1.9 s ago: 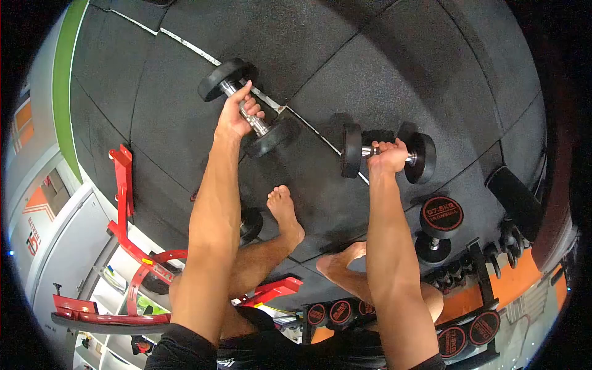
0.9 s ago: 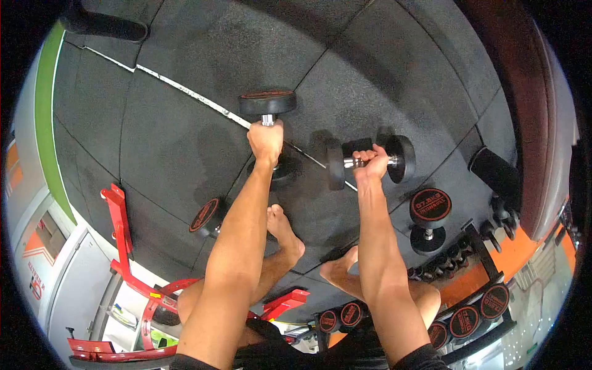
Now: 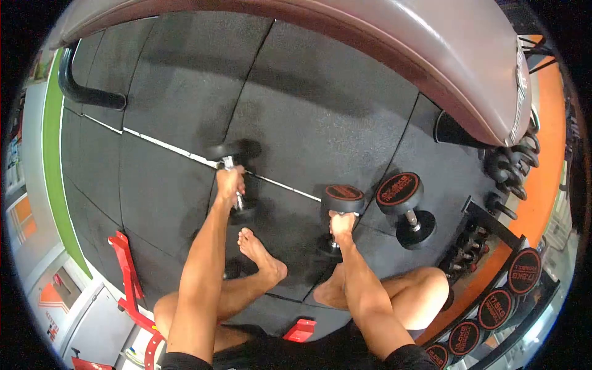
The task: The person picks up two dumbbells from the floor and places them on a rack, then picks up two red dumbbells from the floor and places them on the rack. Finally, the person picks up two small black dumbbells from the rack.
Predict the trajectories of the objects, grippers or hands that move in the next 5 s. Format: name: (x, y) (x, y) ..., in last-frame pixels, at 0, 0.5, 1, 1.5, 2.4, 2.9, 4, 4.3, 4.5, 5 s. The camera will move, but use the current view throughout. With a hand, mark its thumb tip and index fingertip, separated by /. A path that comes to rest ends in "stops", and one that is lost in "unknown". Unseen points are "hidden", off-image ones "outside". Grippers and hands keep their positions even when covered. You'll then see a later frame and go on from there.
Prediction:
black 5 kg dumbbell: (234, 180) (285, 216) (285, 215) (287, 215) (286, 268) outside hidden hidden hidden hidden
black 5 kg dumbbell: (339, 223) (338, 221) (338, 219) (337, 221) (347, 269) outside hidden hidden hidden hidden
left hand: (243, 169)/(241, 174) (294, 205)/(291, 213) (295, 201)/(293, 213) (293, 202)/(294, 212) (302, 257)/(296, 269) outside unknown
right hand: (333, 213)/(335, 216) (331, 209)/(333, 214) (330, 209)/(333, 216) (331, 210)/(335, 213) (337, 256)/(343, 264) outside unknown

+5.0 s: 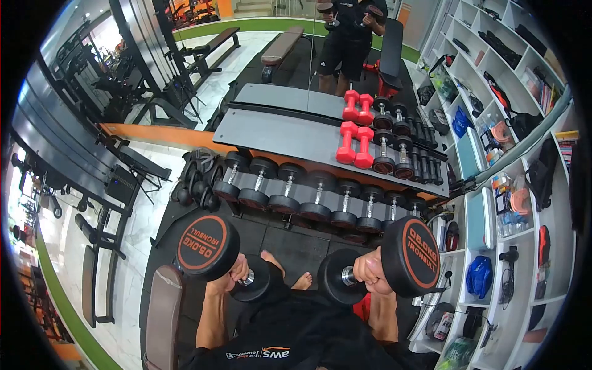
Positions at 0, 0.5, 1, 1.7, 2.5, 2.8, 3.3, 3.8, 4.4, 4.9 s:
black 5 kg dumbbell: (233, 265) (232, 183) (230, 138) (258, 124) (265, 129) (269, 133) (282, 133) (296, 124) (300, 126) (301, 128)
black 5 kg dumbbell: (375, 269) (353, 186) (330, 138) (343, 134) (330, 130) (329, 134) stops
left hand: (243, 257)/(233, 266) (229, 174)/(229, 192) (231, 131)/(230, 141) (259, 119)/(258, 125) (269, 129)/(267, 131) (272, 135)/(271, 136) (289, 133)/(287, 133) (304, 123)/(300, 122) (308, 123)/(304, 124) (309, 126)/(305, 127)
right hand: (368, 260)/(376, 271) (345, 176)/(348, 181) (322, 129)/(323, 131) (337, 122)/(337, 120) (321, 117)/(327, 121) (322, 122)/(326, 124) (321, 123)/(326, 124) (323, 125)/(327, 126) (322, 126)/(326, 126) (320, 130)/(325, 131)

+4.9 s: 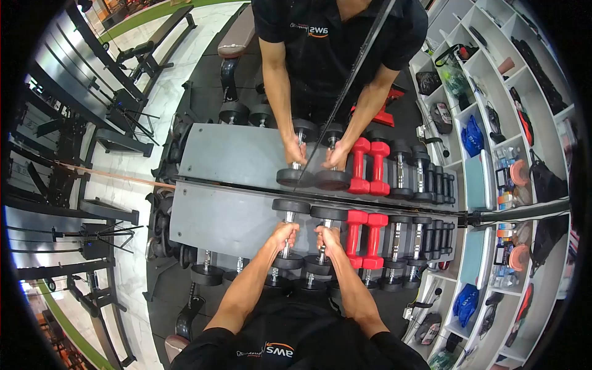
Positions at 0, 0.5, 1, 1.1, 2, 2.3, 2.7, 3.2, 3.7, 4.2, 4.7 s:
left hand: (299, 228)/(293, 232) (299, 228)/(292, 231) (297, 225)/(295, 231) (296, 225)/(294, 231) (289, 225)/(287, 228) (296, 230)/(286, 230) (309, 259)/(300, 251) (307, 254)/(296, 255) (305, 255)/(295, 257) (306, 257)/(296, 257) (309, 284)/(302, 267)
right hand: (316, 230)/(322, 234) (316, 227)/(321, 231) (317, 226)/(319, 231) (316, 226)/(319, 231) (311, 273)/(315, 252) (312, 274)/(315, 256) stops

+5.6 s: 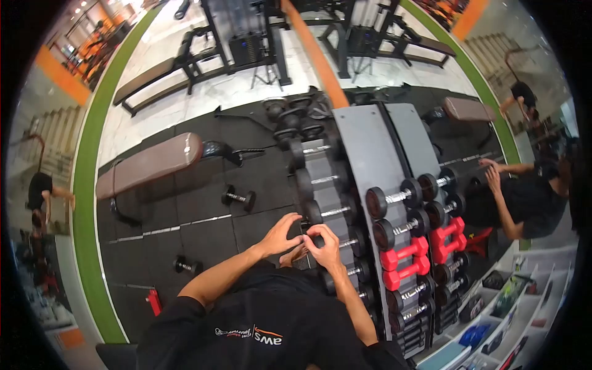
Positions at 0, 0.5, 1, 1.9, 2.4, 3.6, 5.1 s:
black 7.5 kg dumbbell: (238, 198) (238, 198) (238, 198) (238, 198) (238, 198) (238, 198) (230, 216)
left hand: (301, 239)/(299, 216) (234, 257)/(230, 238) (188, 270)/(181, 256) (163, 249)/(157, 246) (148, 266)/(142, 266) (183, 239)/(173, 235) (198, 243)/(189, 238)
right hand: (306, 235)/(311, 233) (235, 260)/(239, 256) (193, 266)/(193, 258) (162, 241)/(154, 227) (145, 264)/(138, 246) (192, 229)/(192, 215) (228, 220)/(229, 213)

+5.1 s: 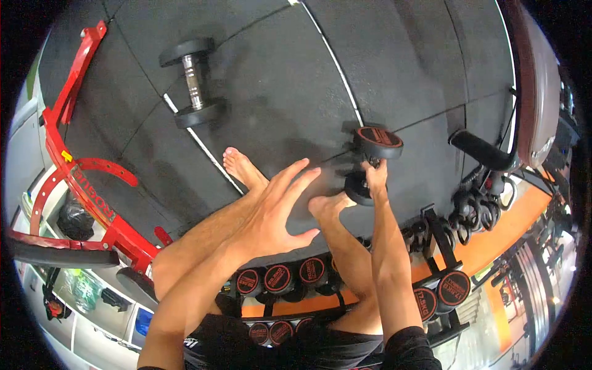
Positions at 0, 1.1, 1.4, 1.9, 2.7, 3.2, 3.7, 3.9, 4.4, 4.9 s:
black 7.5 kg dumbbell: (372, 167) (288, 155) (296, 108) (295, 76) (298, 75) (295, 80) (299, 80) (302, 78) (300, 73) (305, 80)
black 7.5 kg dumbbell: (193, 83) (193, 83) (193, 83) (193, 83) (198, 83) (215, 80) (222, 81) stops
left hand: (314, 232)/(317, 171) (279, 223)/(253, 141) (261, 219)/(225, 139) (238, 168)/(201, 102) (206, 68)/(204, 73) (226, 59)/(225, 68) (231, 63)/(230, 72) (228, 63)/(228, 69) (228, 58)/(225, 64) (229, 58)/(227, 61)
right hand: (364, 164)/(375, 155) (262, 151)/(266, 154) (281, 95)/(284, 100) (278, 67)/(285, 74) (286, 66)/(292, 72) (284, 68)/(289, 75) (290, 75)/(293, 78) (291, 69)/(294, 70) (292, 61)/(295, 57) (296, 74)/(297, 70)

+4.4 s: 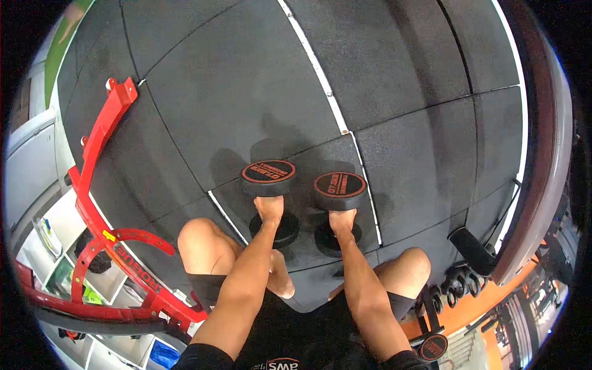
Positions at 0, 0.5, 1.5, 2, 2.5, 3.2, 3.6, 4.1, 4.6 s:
black 7.5 kg dumbbell: (339, 213) (340, 213) (340, 210) (341, 211) (342, 238) outside hidden hidden hidden
black 7.5 kg dumbbell: (271, 203) (272, 204) (279, 272) (276, 302) (288, 320) outside hidden hidden hidden
left hand: (276, 186)/(273, 190) (277, 187)/(274, 186) (286, 256)/(284, 273) (283, 289)/(277, 308) (291, 313)/(289, 327) outside unknown
right hand: (333, 203)/(336, 197) (334, 208)/(335, 203) (335, 200)/(338, 205) (334, 200)/(336, 208) (331, 231)/(334, 236) outside unknown

